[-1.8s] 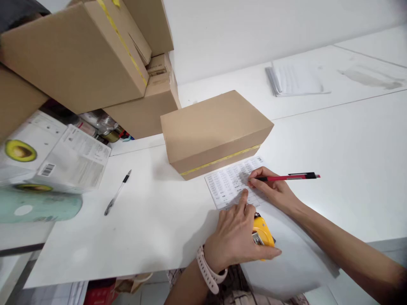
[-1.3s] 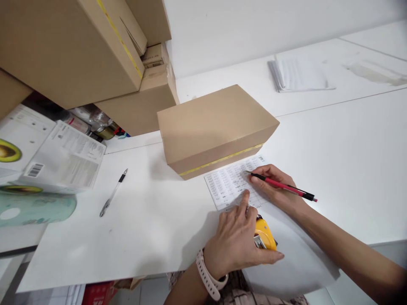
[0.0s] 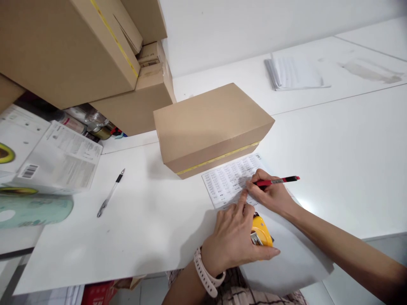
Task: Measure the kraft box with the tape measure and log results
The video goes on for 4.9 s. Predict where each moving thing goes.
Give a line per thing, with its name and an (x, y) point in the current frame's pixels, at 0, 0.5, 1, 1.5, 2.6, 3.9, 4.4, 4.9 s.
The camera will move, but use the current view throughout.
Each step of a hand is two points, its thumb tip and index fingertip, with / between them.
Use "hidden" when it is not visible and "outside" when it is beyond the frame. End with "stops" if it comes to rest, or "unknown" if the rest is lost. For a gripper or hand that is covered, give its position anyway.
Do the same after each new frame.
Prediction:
red and black pen: (275, 181) (275, 180) (275, 179) (275, 179) (289, 189) (306, 201) stops
yellow tape measure: (261, 234) (260, 234) (261, 233) (261, 234) (260, 234) (107, 160) (127, 143) (131, 143)
left hand: (285, 258)/(257, 221) (285, 258)/(257, 220) (286, 259)/(258, 219) (286, 258)/(258, 221) (283, 257)/(258, 220) (88, 154)/(102, 143) (115, 135)/(126, 136) (117, 131)/(130, 134)
right hand: (246, 182)/(255, 187) (246, 181)/(256, 186) (247, 181)/(258, 186) (248, 182)/(258, 186) (281, 183)/(269, 174) (279, 76)/(278, 85) (238, 99)/(241, 110) (237, 101)/(244, 110)

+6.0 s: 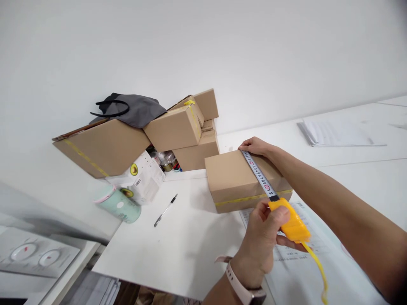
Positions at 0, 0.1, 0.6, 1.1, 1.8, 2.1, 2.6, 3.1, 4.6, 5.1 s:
yellow tape measure: (289, 220) (291, 221) (285, 249) (300, 291) (290, 292) (241, 242) (208, 200) (209, 180) (261, 170) (262, 162)
kraft box with yellow tape: (245, 180) (245, 180) (245, 180) (245, 180) (245, 180) (247, 177) (242, 168) (257, 171) (267, 176) (269, 179)
left hand: (292, 209)/(288, 209) (294, 209)/(289, 208) (304, 264)/(283, 228) outside/(289, 247) outside/(285, 255) (235, 250)/(233, 217) (211, 203)/(199, 186) (208, 182)/(204, 169) (260, 159)/(259, 160) (265, 145)/(267, 152)
right hand: (239, 150)/(242, 153) (239, 150)/(241, 153) (257, 134)/(256, 138) (320, 256)/(316, 256) (291, 235)/(286, 239) (264, 184)/(258, 168) (266, 166)/(260, 157) (288, 148)/(285, 147) (274, 136)/(276, 142) (272, 152)/(254, 150)

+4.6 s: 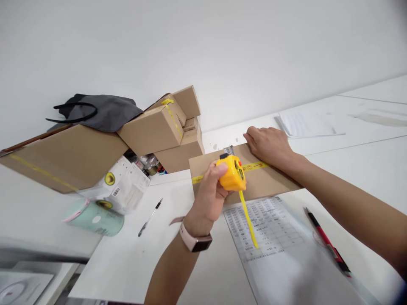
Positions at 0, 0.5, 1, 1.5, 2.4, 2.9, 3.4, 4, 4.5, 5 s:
red and black pen: (325, 239) (325, 239) (325, 239) (325, 239) (325, 239) (325, 239) (325, 239) (340, 234) (297, 218) (300, 218)
yellow tape measure: (231, 173) (236, 161) (280, 254) (278, 266) outside outside outside (276, 276) (256, 268) (256, 268)
kraft box with yellow tape: (245, 174) (246, 177) (242, 176) (242, 178) (230, 174) stops
left hand: (228, 162)/(230, 162) (235, 146)/(239, 152) (292, 263)/(267, 222) (286, 285)/(262, 232) outside/(281, 277) outside/(270, 262) outside/(267, 258) (283, 287)/(272, 251) (320, 298)/(288, 241) (321, 299)/(288, 241)
right hand: (247, 135)/(251, 139) (246, 151)/(230, 150) (243, 147)/(227, 146) (240, 147)/(228, 144) (255, 175)/(247, 171) (294, 213)/(285, 212) (307, 218)/(321, 219) (318, 220)/(316, 210) (272, 215)/(275, 216) (271, 214)/(284, 223)

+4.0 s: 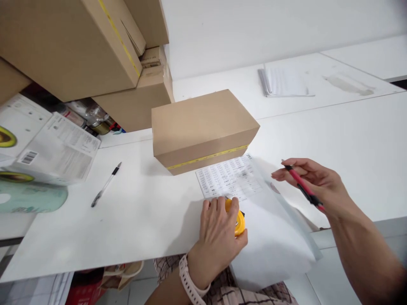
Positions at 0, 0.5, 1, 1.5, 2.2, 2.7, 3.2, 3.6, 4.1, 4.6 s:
red and black pen: (303, 186) (266, 174) (267, 172) (265, 172) (266, 173) (266, 171) (267, 170) (266, 169) (266, 169) (284, 172)
yellow tape measure: (236, 219) (220, 216) stops
left hand: (242, 228)/(237, 202) (266, 228)/(250, 192) (266, 229)/(250, 193) (267, 229)/(251, 193) (267, 228)/(251, 193) (267, 229)/(251, 193) (266, 228)/(251, 193) (267, 229)/(251, 194) (267, 229)/(251, 194) (266, 235)/(256, 197)
right hand: (286, 175)/(284, 165) (243, 172)/(244, 173) (240, 172)/(250, 179) (241, 172)/(250, 180) (242, 172)/(251, 179) (243, 171)/(252, 179) (244, 171)/(253, 178) (244, 171)/(253, 179) (244, 172)/(254, 178) (267, 164)/(265, 160)

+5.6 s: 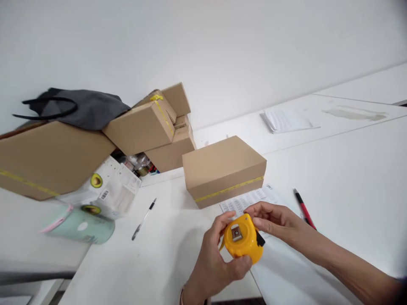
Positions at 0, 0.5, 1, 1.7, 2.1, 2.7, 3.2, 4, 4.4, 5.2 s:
yellow tape measure: (244, 240) (162, 176) (168, 171) (207, 220) (240, 202) (250, 203) (251, 211) (252, 228) (264, 246) (274, 279)
kraft box with yellow tape: (224, 170) (224, 170) (224, 170) (224, 170) (224, 170) (224, 170) (220, 173) (231, 164) (230, 166) (222, 175)
left hand: (252, 261)/(237, 215) (156, 175)/(156, 171) (160, 168)/(163, 170) (206, 233)/(204, 201) (240, 207)/(243, 197) (248, 203)/(249, 195) unknown
right hand: (253, 218)/(246, 219) (260, 128)/(271, 136) (236, 143)/(242, 150) (235, 131)/(242, 139) (206, 140)/(213, 144) (203, 142)/(213, 146) (254, 147)/(246, 149) (242, 133)/(232, 134) (242, 138)/(224, 137) (239, 171)/(237, 157)

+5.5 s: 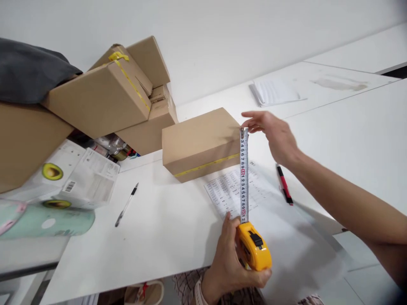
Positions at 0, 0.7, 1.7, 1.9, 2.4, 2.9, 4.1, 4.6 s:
red and black pen: (284, 183) (279, 180) (273, 166) (275, 175) (278, 172) stops
yellow tape measure: (254, 247) (256, 245) (264, 227) stops
left hand: (271, 281)/(242, 220) (269, 278)/(232, 209) (286, 238)/(261, 200) stops
right hand: (257, 120)/(238, 122) (266, 178)/(268, 181) (255, 169)/(255, 176) (252, 175)/(257, 177) (252, 175)/(266, 181) (252, 177)/(266, 182) (254, 174)/(267, 180) (254, 174)/(267, 179)

